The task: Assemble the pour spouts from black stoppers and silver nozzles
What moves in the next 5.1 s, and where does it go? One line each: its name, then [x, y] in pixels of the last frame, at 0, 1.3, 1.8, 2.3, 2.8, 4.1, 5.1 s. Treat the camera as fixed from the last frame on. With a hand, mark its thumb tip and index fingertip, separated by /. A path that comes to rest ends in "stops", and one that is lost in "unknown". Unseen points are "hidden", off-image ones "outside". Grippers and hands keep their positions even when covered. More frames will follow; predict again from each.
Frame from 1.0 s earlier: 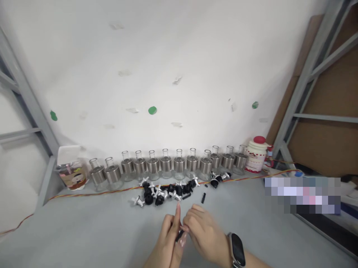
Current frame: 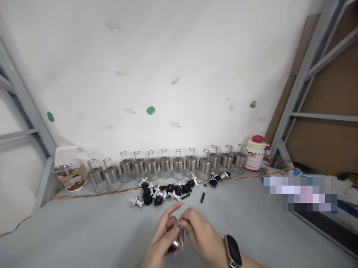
silver pour spout with black stopper: [176, 243] [172, 228] [172, 234] [171, 230] [170, 237] [171, 244] [172, 244]
black spout cap strip: hidden [185, 230] [181, 227] [177, 224] [176, 233] [178, 240] [180, 239]
left hand: [178, 222]/[180, 204] [173, 225]/[178, 212] [181, 234]/[180, 222] [175, 228]/[180, 230] [176, 236]/[180, 231] [178, 243]/[181, 237] [180, 246]/[182, 237]
right hand: [186, 224]/[182, 228] [187, 217]/[184, 224] [187, 216]/[183, 221] [184, 216]/[182, 222] [186, 225]/[182, 228] [192, 240]/[186, 235] [192, 231]/[185, 233]

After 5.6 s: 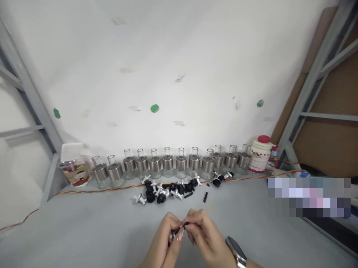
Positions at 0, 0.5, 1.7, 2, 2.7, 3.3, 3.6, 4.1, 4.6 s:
silver pour spout with black stopper: [173, 235] [168, 231] hidden hidden [238, 194] stops
silver nozzle: [178, 194] [178, 194] [178, 194] [178, 194] [178, 194] [178, 194] [178, 194] [170, 203] [173, 215]
black stopper: [194, 182] [194, 182] [194, 182] [194, 182] [194, 182] [190, 199] [190, 202] [192, 198] [190, 197]
left hand: [180, 233]/[184, 238] [176, 217]/[171, 230] [173, 212]/[172, 194] [175, 213]/[171, 196] [177, 214]/[174, 200] [174, 210]/[179, 193] [174, 212]/[175, 191] [170, 212]/[176, 210] [173, 217]/[181, 211]
right hand: [191, 226]/[187, 230] [186, 226]/[180, 229] [230, 168]/[231, 171] [221, 173]/[218, 170] [204, 187]/[200, 186] [194, 198]/[185, 190] [193, 205]/[184, 199] [185, 202]/[185, 196] [184, 200]/[185, 194]

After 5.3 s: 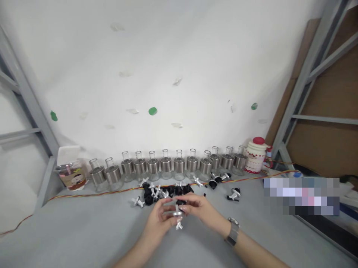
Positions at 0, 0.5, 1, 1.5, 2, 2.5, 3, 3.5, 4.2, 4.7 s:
silver nozzle: [178, 215] [181, 222] [176, 216] [179, 219] [179, 220] [180, 224] [180, 232] [180, 236] [180, 239] [182, 247]
black stopper: [181, 203] [182, 213] [176, 208] [179, 209] [178, 212] [179, 215] [179, 223] [178, 227] [178, 229] [179, 231]
left hand: [180, 217]/[173, 202] [184, 228]/[174, 202] [178, 219]/[175, 204] [179, 218]/[178, 213] [178, 220]/[177, 209] [179, 224]/[178, 214] [182, 234]/[178, 226] [184, 239]/[179, 229] [183, 237]/[178, 234] [185, 234]/[182, 238]
right hand: [183, 207]/[176, 198] [182, 209]/[179, 198] [185, 212]/[177, 200] [186, 220]/[176, 208] [185, 222]/[176, 211] [183, 226]/[176, 215] [181, 237]/[182, 227] [182, 241]/[182, 231] [185, 245]/[184, 235] [182, 252]/[186, 240]

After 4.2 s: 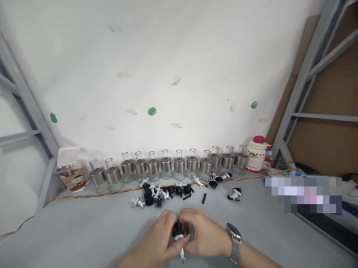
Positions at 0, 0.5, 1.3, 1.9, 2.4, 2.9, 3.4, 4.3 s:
silver nozzle: [180, 240] [181, 248] [178, 233] [180, 234] [178, 231] [175, 218] [174, 212] [173, 222]
black stopper: [178, 229] [178, 232] [177, 223] [180, 226] [177, 222] [173, 212] [169, 211] [168, 228]
left hand: [183, 238]/[179, 234] [185, 235]/[182, 238] [181, 228]/[178, 230] [180, 230]/[181, 234] [179, 224]/[178, 231] [173, 217]/[178, 203] [177, 212]/[177, 200] [170, 203]/[176, 220]
right hand: [186, 246]/[185, 236] [183, 253]/[186, 240] [182, 233]/[182, 233] [185, 237]/[187, 239] [182, 232]/[186, 239] [183, 213]/[184, 222] [209, 186]/[205, 185] [179, 210]/[181, 210]

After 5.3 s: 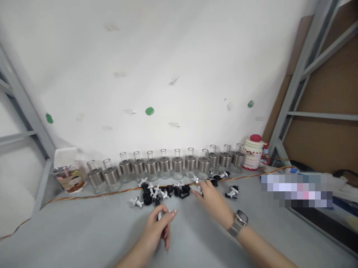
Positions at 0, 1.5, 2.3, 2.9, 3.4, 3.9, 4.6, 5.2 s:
silver nozzle: [161, 217] [168, 217] [168, 214] [170, 224] [168, 217] [172, 226] [173, 221] [176, 229]
black stopper: hidden [163, 221] [165, 226] [165, 230] [164, 225] hidden hidden [173, 238]
black spout cap strip: [202, 195] hidden [179, 221] [181, 221] [180, 212] [176, 221] [178, 216] [179, 217]
left hand: [176, 207]/[168, 219] [182, 217]/[177, 212] [180, 218]/[177, 215] [179, 226]/[173, 224] [178, 220]/[173, 213] [180, 222]/[181, 228] [177, 217]/[180, 230] [177, 213]/[181, 224]
right hand: [194, 190]/[195, 187] [177, 206]/[182, 207] [180, 208]/[180, 212] [178, 214]/[183, 224] [187, 206]/[188, 210] [184, 208]/[185, 216] [179, 206]/[183, 211] [179, 210]/[182, 213]

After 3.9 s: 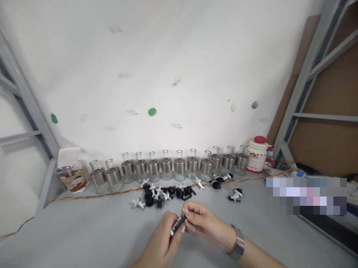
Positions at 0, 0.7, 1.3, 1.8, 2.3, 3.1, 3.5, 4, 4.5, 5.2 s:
silver nozzle: [174, 229] [175, 223] [178, 232] [174, 228] [172, 229] [227, 205] [248, 196] stops
black stopper: hidden hidden [175, 240] [171, 237] [168, 239] [220, 207] [242, 193] stops
black spout cap strip: [179, 223] [180, 218] [182, 220] [180, 214] [182, 218] [233, 205] [254, 200] stops
silver nozzle: [199, 184] [199, 184] [199, 184] [199, 184] [199, 184] [199, 184] [199, 184] [204, 187] [179, 207] [173, 210]
black stopper: [180, 194] [180, 194] [180, 194] [180, 194] [180, 194] [180, 194] [180, 194] [180, 194] [180, 194] [184, 200]
left hand: [183, 225]/[183, 231] [180, 220]/[182, 233] [180, 215]/[183, 227] [175, 212]/[177, 225] [172, 208]/[179, 233] [170, 201]/[180, 207] [171, 204]/[180, 209] [175, 209]/[180, 210] [177, 209]/[176, 211] [174, 202]/[175, 206]
right hand: [187, 211]/[188, 219] [182, 208]/[185, 214] [181, 213]/[185, 216] [183, 219]/[176, 212] [180, 223]/[176, 216] [209, 180]/[208, 183] [208, 182]/[205, 178] [201, 188]/[202, 186] [184, 210]/[179, 206] [190, 204]/[180, 194]

